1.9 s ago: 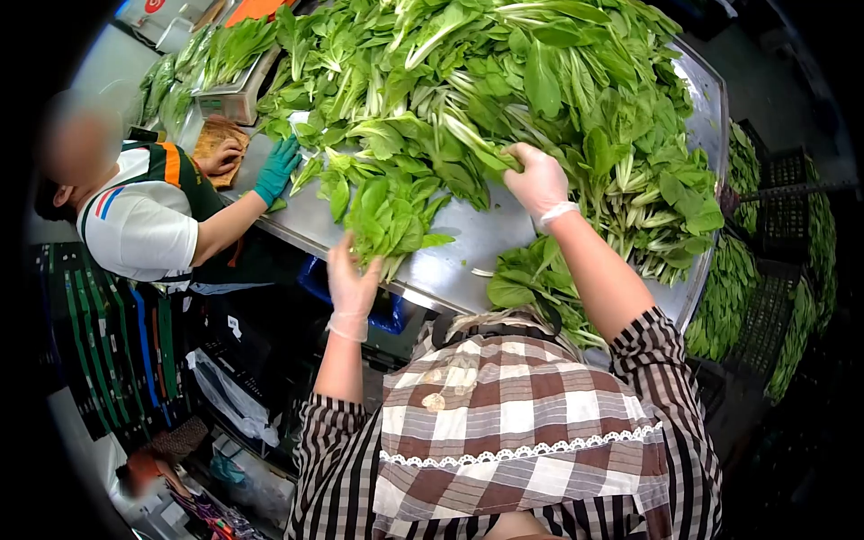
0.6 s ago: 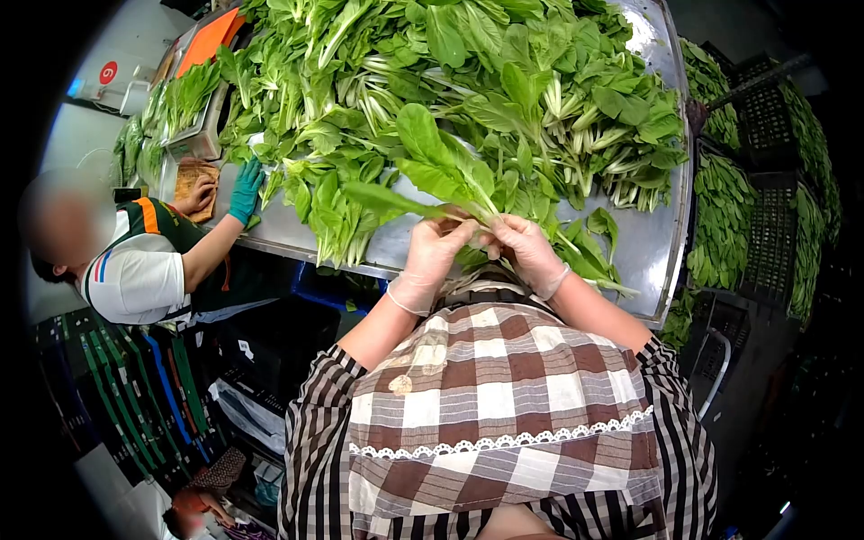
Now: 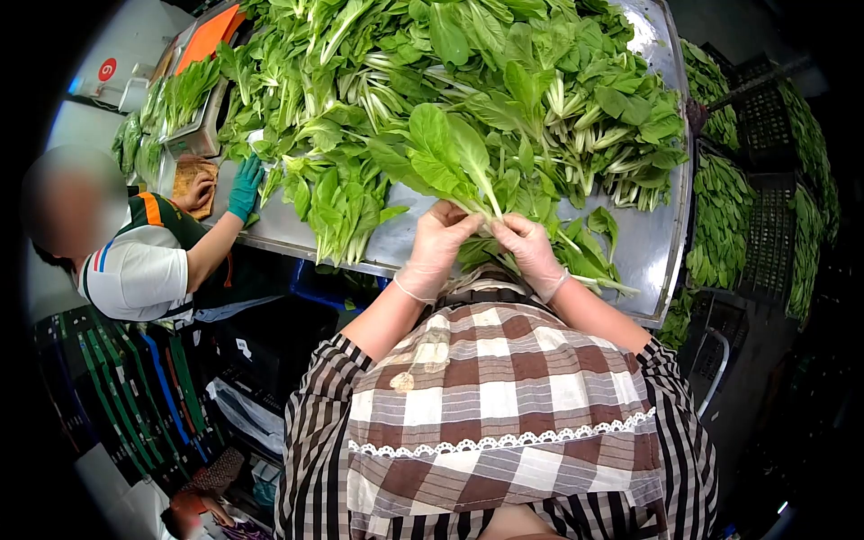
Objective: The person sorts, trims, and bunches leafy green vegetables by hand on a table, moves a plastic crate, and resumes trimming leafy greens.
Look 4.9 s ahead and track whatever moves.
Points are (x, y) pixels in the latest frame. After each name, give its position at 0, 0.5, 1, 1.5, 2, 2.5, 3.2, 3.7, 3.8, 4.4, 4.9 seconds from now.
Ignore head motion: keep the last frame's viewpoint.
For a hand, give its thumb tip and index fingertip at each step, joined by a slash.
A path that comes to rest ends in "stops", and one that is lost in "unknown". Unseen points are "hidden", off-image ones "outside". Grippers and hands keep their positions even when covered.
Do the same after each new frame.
bunch of bok choy: (448, 165) (456, 167) (453, 168) (476, 174) (472, 176) (463, 178) (353, 222) (393, 201) (390, 198) (405, 195) (391, 200)
narrow bok choy leaf: hidden hidden hidden hidden hidden hidden hidden (532, 108) (528, 107) (488, 178) hidden
left hand: (478, 218)/(475, 204) (479, 216)/(474, 200) (483, 222)/(476, 204) (481, 222)/(480, 208) (478, 218)/(477, 206) (480, 225)/(476, 206) (415, 212)/(421, 215) (451, 206)/(461, 207) (451, 209)/(460, 209) (460, 207)/(465, 203) (444, 211)/(447, 204)
right hand: (493, 226)/(487, 225) (477, 241)/(489, 235) (480, 241)/(483, 235) (491, 228)/(487, 226) (492, 227)/(486, 223) (483, 240)/(479, 241) (521, 240)/(523, 235) (540, 147)/(551, 145) (538, 146)/(546, 147) (509, 215)/(508, 218) (498, 169)/(507, 169)

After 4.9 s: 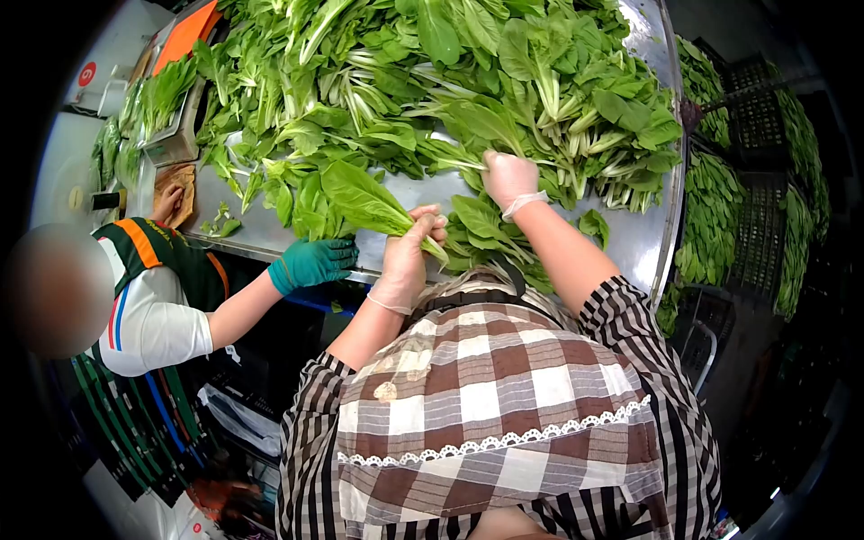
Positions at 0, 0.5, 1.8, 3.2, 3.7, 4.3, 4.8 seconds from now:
bunch of bok choy: (375, 207) (389, 196) (377, 199) (401, 188) (398, 184) (391, 172) (405, 174)
small bok choy sprig: (456, 154) (456, 177) (470, 157) (441, 175) hidden hidden hidden
broad-leaved bok choy plant: (537, 65) (537, 65) (537, 65) (537, 65) (537, 65) (544, 79) (437, 159)
left hand: (429, 216)/(433, 209) (451, 210)/(448, 195) (430, 219)/(432, 210) (440, 216)/(456, 202) (427, 214)/(436, 201) (426, 191)/(435, 185) (458, 198)/(453, 181)
right hand: (484, 169)/(493, 170) (472, 215)/(472, 216) (487, 199)/(489, 200) (472, 214)/(469, 228) (526, 168)/(540, 159) (539, 145)/(537, 144) (470, 228)/(480, 223)

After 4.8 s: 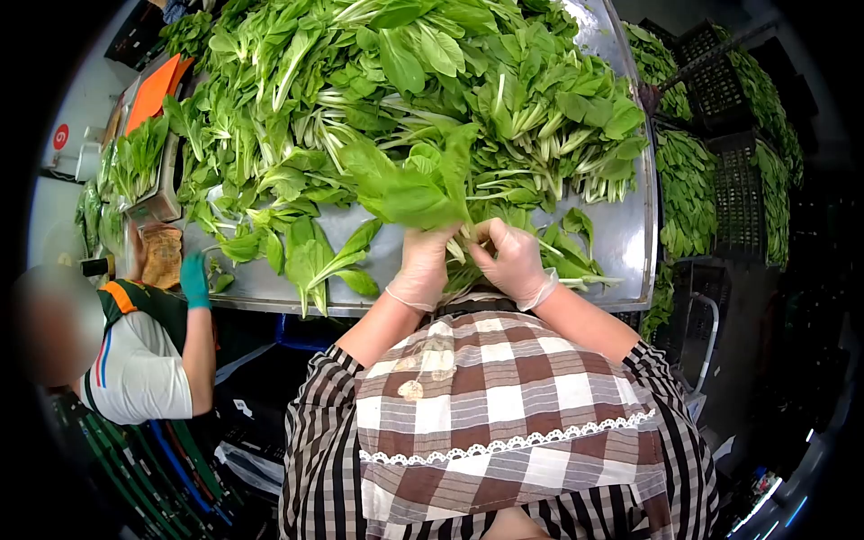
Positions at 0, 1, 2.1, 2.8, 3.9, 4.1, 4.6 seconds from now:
bunch of bok choy: (405, 200) (408, 208) (413, 204) (387, 204) (400, 208) (384, 217) (403, 202)
broad-leaved bok choy plant: (429, 182) (465, 205) hidden hidden hidden hidden hidden
long-leaved bok choy plant: hidden (537, 102) (551, 101) (458, 124) (427, 186) (450, 176) (449, 187)
left hand: (458, 215)/(449, 200) (453, 232)/(455, 218) (441, 234)/(446, 214) (416, 214)/(427, 210) (440, 227)/(439, 217) (419, 222)/(423, 217) (445, 226)/(439, 206)
right hand: (473, 240)/(481, 234) (484, 234)/(486, 231) (534, 132)/(524, 139) (465, 205)/(455, 206) (453, 206)/(454, 187) (459, 215)/(456, 192) (466, 242)/(477, 231)

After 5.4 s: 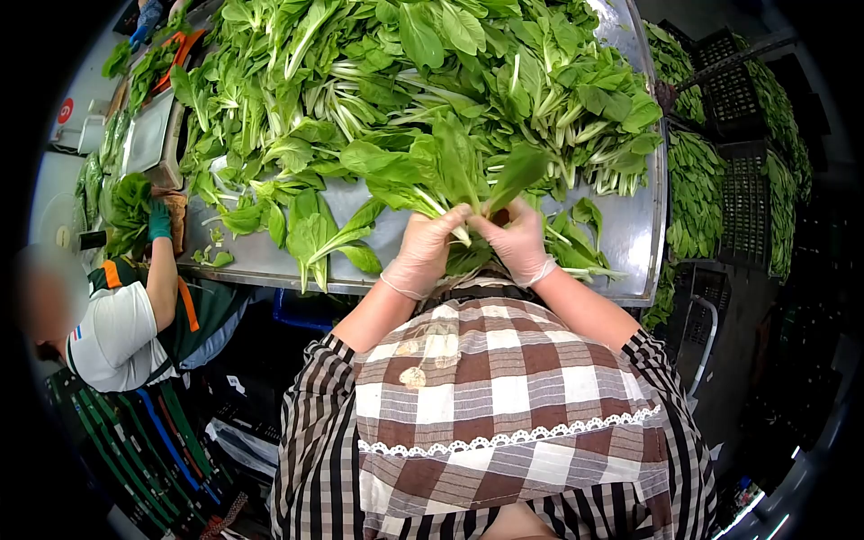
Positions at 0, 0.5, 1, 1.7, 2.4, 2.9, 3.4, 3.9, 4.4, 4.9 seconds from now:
bunch of bok choy: (419, 175) (422, 175) (412, 182) (355, 231) (340, 212) (337, 229) stops
slender bok choy plant: hidden hidden hidden hidden (556, 105) (559, 90) (466, 138) (465, 165) stops
left hand: (465, 208)/(461, 190) (452, 207)/(458, 185) (452, 207)/(460, 191) (331, 258)/(333, 228) (347, 268)/(304, 223) (363, 262)/(352, 220) (443, 194)/(447, 166) (469, 198)/(464, 176) (461, 198)/(457, 179) (468, 201)/(469, 181)
right hand: (473, 218)/(485, 210) (479, 224)/(488, 218) (472, 222)/(475, 221) (536, 259)/(540, 246) (535, 160)/(534, 153) (537, 106)/(533, 114) (482, 200)/(478, 204) (476, 215)/(468, 218) (476, 215)/(467, 216) (478, 219)/(467, 224)

